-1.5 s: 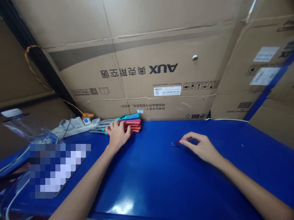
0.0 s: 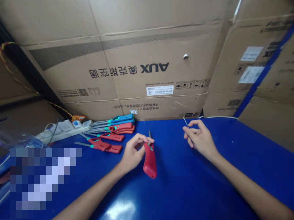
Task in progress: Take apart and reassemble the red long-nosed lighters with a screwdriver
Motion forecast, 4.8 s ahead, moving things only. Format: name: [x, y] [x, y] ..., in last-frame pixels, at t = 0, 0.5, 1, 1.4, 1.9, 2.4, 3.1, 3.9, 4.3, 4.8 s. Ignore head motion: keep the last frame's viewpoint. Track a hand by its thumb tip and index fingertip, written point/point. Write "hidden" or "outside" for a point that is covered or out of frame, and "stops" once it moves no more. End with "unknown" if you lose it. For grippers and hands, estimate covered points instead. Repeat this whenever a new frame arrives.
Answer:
small screwdriver with purple-red handle: [188, 127] [197, 124] [186, 138] [184, 140] [180, 141] [182, 143] [179, 139] [179, 140] [181, 139] [181, 143]
red long-nosed lighter body: [150, 160] [171, 175] [166, 162] [171, 162] stops
silver metal nozzle tube: [150, 134] [126, 159] [123, 159] [127, 161] [126, 165] stops
green plastic lighter trigger: hidden [161, 170] [158, 160] hidden hidden hidden hidden hidden hidden hidden
left hand: [149, 144]/[147, 144] [156, 165]/[164, 160] [160, 163]/[162, 153] [180, 167]/[176, 160] [178, 165]/[174, 161] stops
right hand: [182, 127]/[188, 128] [187, 126]/[186, 129] [178, 142]/[182, 137] [179, 148]/[183, 145] [177, 150]/[173, 130] [181, 144]/[175, 137] [180, 142]/[177, 132] [180, 143]/[178, 136] [181, 142]/[180, 135] [182, 144]/[176, 135]

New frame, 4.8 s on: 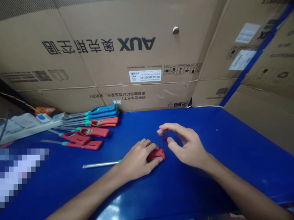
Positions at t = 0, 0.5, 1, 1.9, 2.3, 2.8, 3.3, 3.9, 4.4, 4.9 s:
small screwdriver with purple-red handle: [164, 137] [164, 138] [164, 136] [163, 137] [165, 136] [164, 137] [168, 131] [170, 132] [167, 143] [168, 147]
red long-nosed lighter body: [155, 155] [158, 155] [159, 155] [159, 155] [159, 155] [160, 155] [160, 155] [162, 160] [161, 164] [160, 165]
silver metal nozzle tube: [101, 164] [102, 166] [106, 166] [103, 167] [103, 167] [102, 167] [102, 167] [98, 173] [88, 184] [82, 191]
small green nozzle collar: [120, 161] [120, 161] [121, 162] [121, 162] [121, 161] [121, 161] [121, 161] [115, 166] hidden hidden
right hand: [166, 138]/[158, 128] [165, 139]/[159, 133] [166, 140]/[159, 131] [165, 141]/[158, 128] [165, 139]/[158, 130] [164, 139]/[159, 130] [169, 134]/[164, 123] [169, 135]/[160, 128] [170, 147]/[161, 147] [171, 151]/[163, 153]

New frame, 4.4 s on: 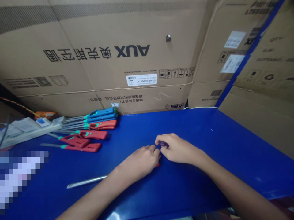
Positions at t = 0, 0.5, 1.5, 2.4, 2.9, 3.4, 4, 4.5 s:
small screwdriver with purple-red handle: [163, 144] [164, 147] [165, 146] [172, 134] [217, 127] [225, 126] [158, 147] [161, 145]
red long-nosed lighter body: [157, 164] [157, 165] [138, 168] [138, 168] [138, 168] [138, 168] [145, 158] [146, 151]
silver metal nozzle tube: [86, 182] [81, 188] [76, 187] [76, 187] [76, 187] [76, 187] [79, 167] [87, 156]
green plastic lighter trigger: hidden hidden hidden [130, 169] [130, 169] [130, 169] [138, 158] [139, 153]
left hand: [155, 158]/[154, 159] [156, 157]/[155, 158] [161, 155]/[155, 156] [151, 140]/[151, 147] [138, 148]/[135, 154] [133, 157]/[132, 155] [137, 164]/[142, 153] [137, 152]/[139, 151]
right hand: [166, 148]/[157, 148] [167, 151]/[159, 154] [167, 149]/[161, 149] [171, 137]/[169, 138] [208, 128]/[208, 126] [215, 125]/[216, 126] [154, 166]/[152, 151] [157, 159]/[154, 151]

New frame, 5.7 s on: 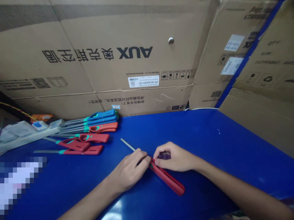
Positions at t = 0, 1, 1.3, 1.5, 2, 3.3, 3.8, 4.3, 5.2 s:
small screwdriver with purple-red handle: [164, 156] [231, 158] [254, 159] [270, 160] [214, 145] [172, 138] [174, 134] [176, 131] [160, 136]
red long-nosed lighter body: [165, 177] [222, 166] [236, 163] [218, 158] [183, 153] [180, 156] stops
silver metal nozzle tube: [128, 145] [150, 146] [156, 146] [159, 135] [149, 139] [147, 142] [148, 139] [156, 132] [146, 151]
small green nozzle collar: hidden hidden hidden [148, 134] [135, 141] [135, 147] [135, 142] [136, 143] [129, 140]
green plastic lighter trigger: hidden hidden [237, 161] [218, 155] [183, 152] [180, 154] stops

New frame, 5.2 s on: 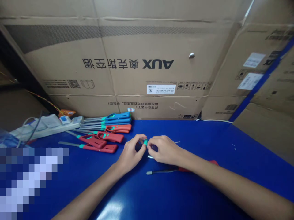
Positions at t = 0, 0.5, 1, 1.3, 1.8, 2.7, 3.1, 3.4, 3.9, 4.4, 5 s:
small screwdriver with purple-red handle: [175, 143] [176, 125] [190, 151] [190, 155] [191, 155] [188, 156] [185, 156] [184, 158] [203, 154] hidden hidden
red long-nosed lighter body: [191, 169] [191, 169] [200, 166] [196, 165] [192, 160] [188, 161] [191, 167] [191, 167] [186, 165] [197, 173] [198, 174]
small green nozzle collar: [146, 143] [170, 123] stops
red lighter casing half: hidden hidden hidden hidden hidden hidden hidden hidden hidden [198, 155] [204, 166]
green plastic lighter trigger: [194, 164] [194, 164] [193, 163] [193, 163] [191, 162] [188, 161] [189, 166] [189, 166] [188, 165] [188, 162] [189, 159]
left hand: [145, 144]/[147, 140] [151, 160]/[152, 156] [150, 169]/[150, 170] [149, 163]/[149, 163] [147, 157]/[147, 159] [148, 157]/[149, 157] [147, 157]/[149, 157] [148, 159]/[149, 159] [147, 158]/[149, 158] [146, 155]/[149, 155] [145, 154]/[150, 153]
right hand: [150, 148]/[148, 151] [170, 126]/[171, 122] [185, 170]/[183, 157] [188, 171]/[183, 161] [181, 164]/[174, 160] [184, 167]/[177, 163] [183, 171]/[180, 163] [184, 173]/[181, 165] [178, 168]/[177, 168] [181, 147]/[177, 151] [175, 146]/[173, 153]

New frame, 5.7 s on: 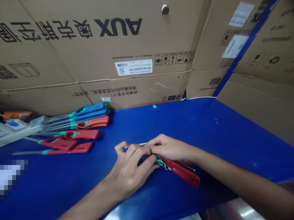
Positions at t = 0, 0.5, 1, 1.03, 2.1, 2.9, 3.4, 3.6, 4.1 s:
red long-nosed lighter body: [177, 164] [177, 164] [177, 164] [177, 164] [162, 151] [158, 150] [154, 152] [154, 148] [158, 148]
red lighter casing half: [178, 169] [177, 164] [187, 144] [188, 144] [166, 133] stops
green plastic lighter trigger: [160, 162] [158, 161] [154, 157] [153, 156] [141, 165] stops
left hand: [155, 161]/[155, 159] [155, 161]/[153, 162] [150, 158]/[152, 158] [150, 157]/[152, 157] [128, 159]/[132, 157] [125, 146]/[130, 144] [127, 146]/[132, 142] [127, 147]/[132, 141] [129, 148]/[133, 141]
right hand: [144, 151]/[144, 161] [144, 141]/[153, 152] [159, 129]/[162, 136] [160, 129]/[163, 135] [162, 156]/[166, 154] [160, 157]/[162, 156] [148, 158]/[147, 149] [150, 152]/[150, 153] [157, 151]/[153, 150]

